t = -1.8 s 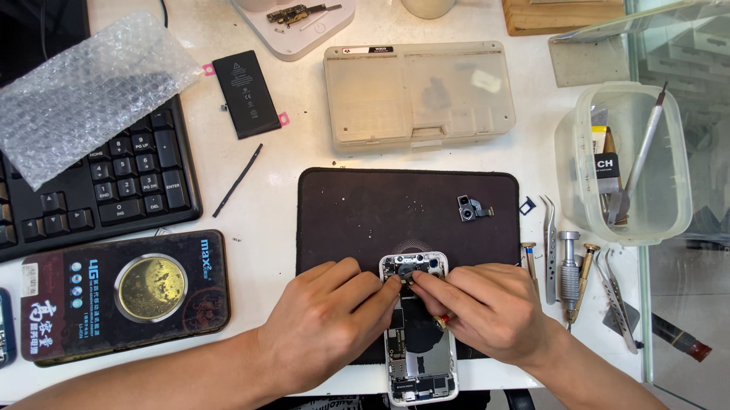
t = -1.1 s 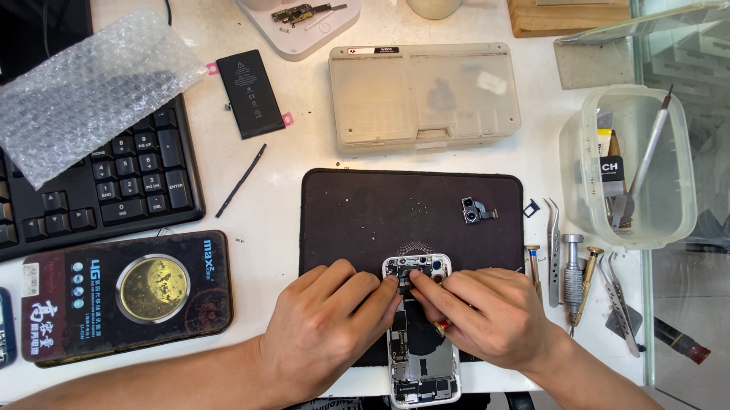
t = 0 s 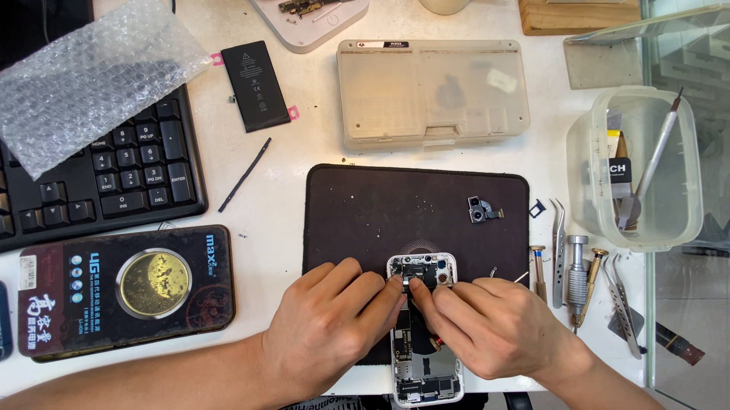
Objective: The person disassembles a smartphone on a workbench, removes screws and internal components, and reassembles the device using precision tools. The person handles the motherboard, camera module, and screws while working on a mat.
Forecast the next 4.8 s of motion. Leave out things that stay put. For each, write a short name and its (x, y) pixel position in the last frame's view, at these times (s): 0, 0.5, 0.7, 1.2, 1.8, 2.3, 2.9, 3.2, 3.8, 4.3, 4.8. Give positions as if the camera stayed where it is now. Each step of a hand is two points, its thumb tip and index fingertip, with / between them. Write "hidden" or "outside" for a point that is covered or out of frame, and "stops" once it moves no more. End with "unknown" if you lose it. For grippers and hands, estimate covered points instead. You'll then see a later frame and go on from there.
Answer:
gold screwdriver with red band: (439, 341) (448, 341) (444, 341) (439, 340) hidden hidden (444, 340) (444, 343) (458, 345) (458, 344) (494, 335)
left hand: (397, 311)/(396, 284) (399, 312)/(395, 285) (397, 314)/(387, 290) (393, 314)/(386, 298) (380, 354)/(387, 324) (384, 359)/(393, 326) (384, 356)/(405, 314) (385, 351)/(407, 313) (391, 352)/(404, 312) (387, 357)/(401, 305) (391, 355)/(405, 311)
right hand: (431, 306)/(422, 284) (430, 308)/(422, 283) (430, 314)/(419, 283) (429, 312)/(413, 284) (436, 316)/(415, 286) (437, 313)/(419, 288) (432, 317)/(414, 287) (432, 316)/(421, 288) (443, 323)/(429, 289) (445, 327)/(423, 289) (486, 301)/(462, 284)

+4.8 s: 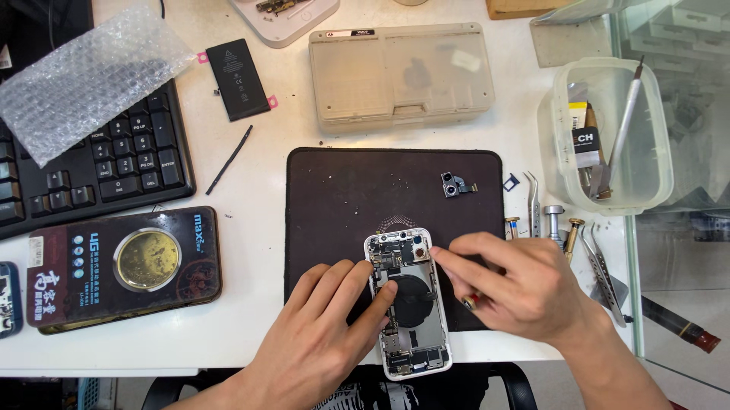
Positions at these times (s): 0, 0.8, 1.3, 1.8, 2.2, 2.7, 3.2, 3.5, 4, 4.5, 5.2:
gold screwdriver with red band: (470, 301) (456, 315) (456, 318) (454, 319) (453, 323) (443, 320) (449, 319) (451, 319) (449, 320) (452, 322) (541, 329)
right hand: (463, 272)/(436, 253) (455, 288)/(431, 260) (453, 294)/(428, 265) (451, 289)/(430, 262) (446, 296)/(421, 268) (439, 301)/(413, 267) (437, 299)/(413, 269) (438, 296)/(415, 266) (438, 295)/(414, 266) (442, 293)/(418, 267) (507, 280)/(475, 251)

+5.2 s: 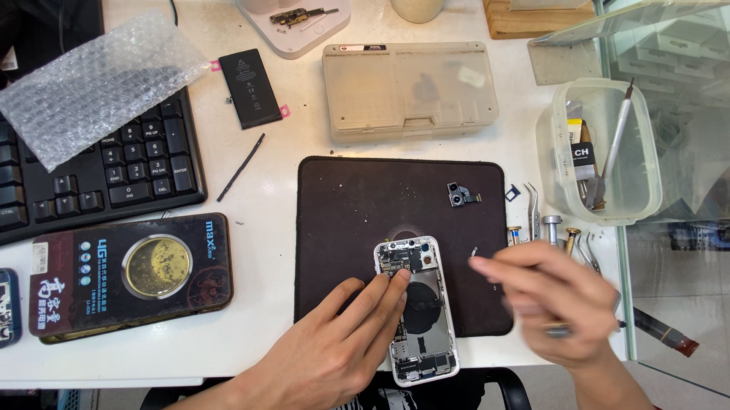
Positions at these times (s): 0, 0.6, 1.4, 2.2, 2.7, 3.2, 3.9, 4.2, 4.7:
gold screwdriver with red band: (555, 331) (470, 233) (453, 236) (524, 258) (530, 236) stops
gold screwdriver with blue band: (516, 237) (516, 237) (516, 237) (516, 237) (516, 237) (499, 230) (477, 221) (463, 227) (459, 237)
left hand: (380, 349)/(395, 305) (376, 347)/(393, 303) (376, 347)/(393, 304) (373, 346)/(394, 292) (372, 342)/(391, 291) (375, 339)/(391, 294) (374, 341)/(392, 291) (387, 336)/(388, 302) (394, 333)/(390, 302)
right hand: (520, 285)/(486, 258) (441, 247)/(446, 200) (433, 257)/(454, 197) (514, 278)/(555, 218) (520, 261)/(523, 240) (537, 250)/(554, 252) (451, 241)/(484, 175) (437, 246)/(466, 182) (438, 248)/(465, 187)

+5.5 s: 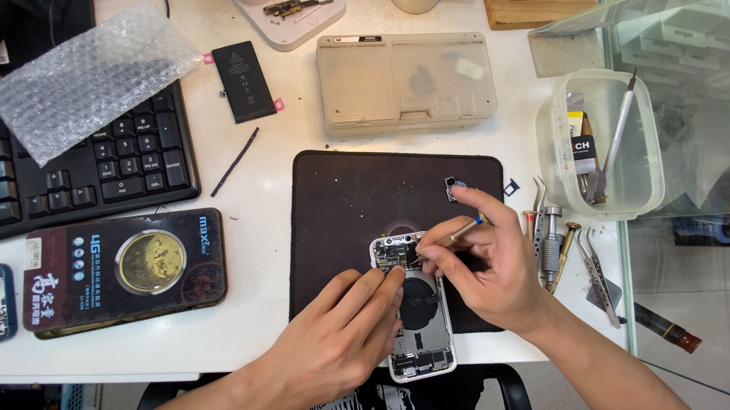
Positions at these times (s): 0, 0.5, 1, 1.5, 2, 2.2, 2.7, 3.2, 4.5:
gold screwdriver with blue band: (459, 235) (457, 245) (462, 243) (457, 245) (445, 254) (440, 258) (426, 268) (429, 274) (447, 261)
right hand: (434, 250)/(457, 187) (438, 252)/(467, 198) (444, 250)/(475, 192) (436, 253)/(466, 201) (410, 290)/(419, 263) (409, 286)/(401, 263) (419, 275)/(417, 239) (422, 291)/(421, 254) (436, 265)/(462, 213)

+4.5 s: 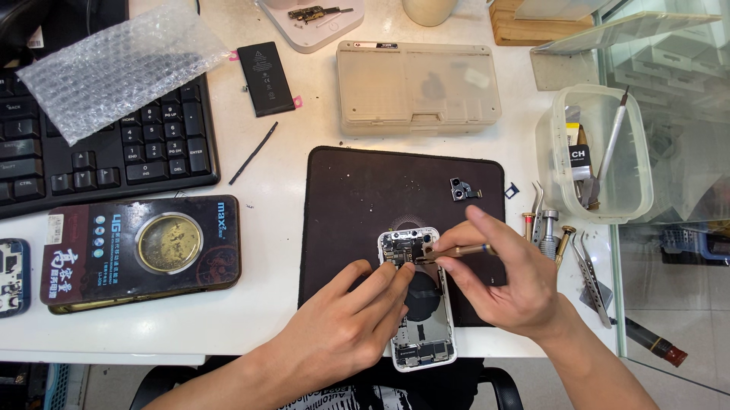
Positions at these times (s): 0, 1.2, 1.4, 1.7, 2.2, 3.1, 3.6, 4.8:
gold screwdriver with blue band: (454, 252) (511, 234) (509, 236) (499, 240) (476, 256) (462, 259) (460, 260) (429, 262)
left hand: (399, 316)/(397, 288) (390, 320)/(391, 286) (393, 323)/(397, 285) (396, 322)/(392, 288) (394, 321)/(393, 288) (399, 324)/(393, 295) (397, 321)/(394, 294) (400, 329)/(383, 304)
right hand: (441, 258)/(472, 205) (502, 240)/(563, 187) (499, 239)/(557, 185) (489, 247)/(543, 192) (470, 263)/(516, 214) (459, 265)/(495, 221) (457, 266)/(489, 223) (437, 274)/(428, 241)

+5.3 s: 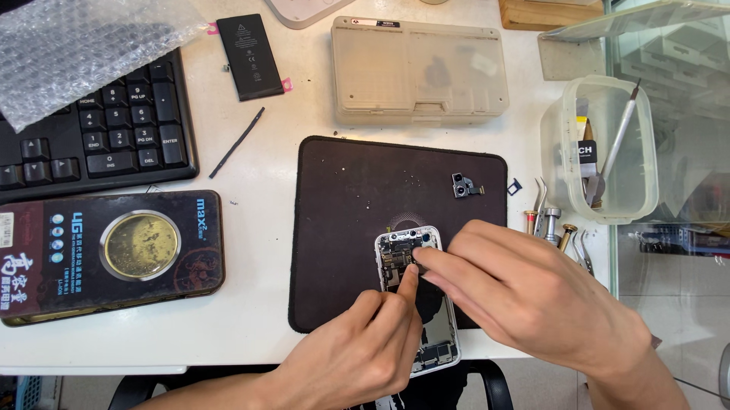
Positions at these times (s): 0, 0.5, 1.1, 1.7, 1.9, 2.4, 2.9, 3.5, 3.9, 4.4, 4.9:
gold screwdriver with blue band: hidden hidden hidden (437, 249) (502, 255) (489, 280) (493, 281) (458, 268) (461, 269) hidden hidden
left hand: (390, 326)/(390, 298) (392, 323)/(382, 305) (390, 322)/(386, 300) (400, 329)/(414, 288) (396, 330)/(419, 286) (398, 334)/(420, 291) (400, 335)/(419, 292) (399, 333)/(415, 290) stops
right hand: (440, 286)/(428, 250) (432, 283)/(427, 256) (435, 284)/(419, 253) (430, 266)/(425, 225) (496, 255)/(523, 210) (488, 275)/(521, 254) (490, 276)/(527, 252) (446, 269)/(470, 240) (442, 267)/(465, 237) (422, 280)/(446, 270) (450, 294)/(414, 275)

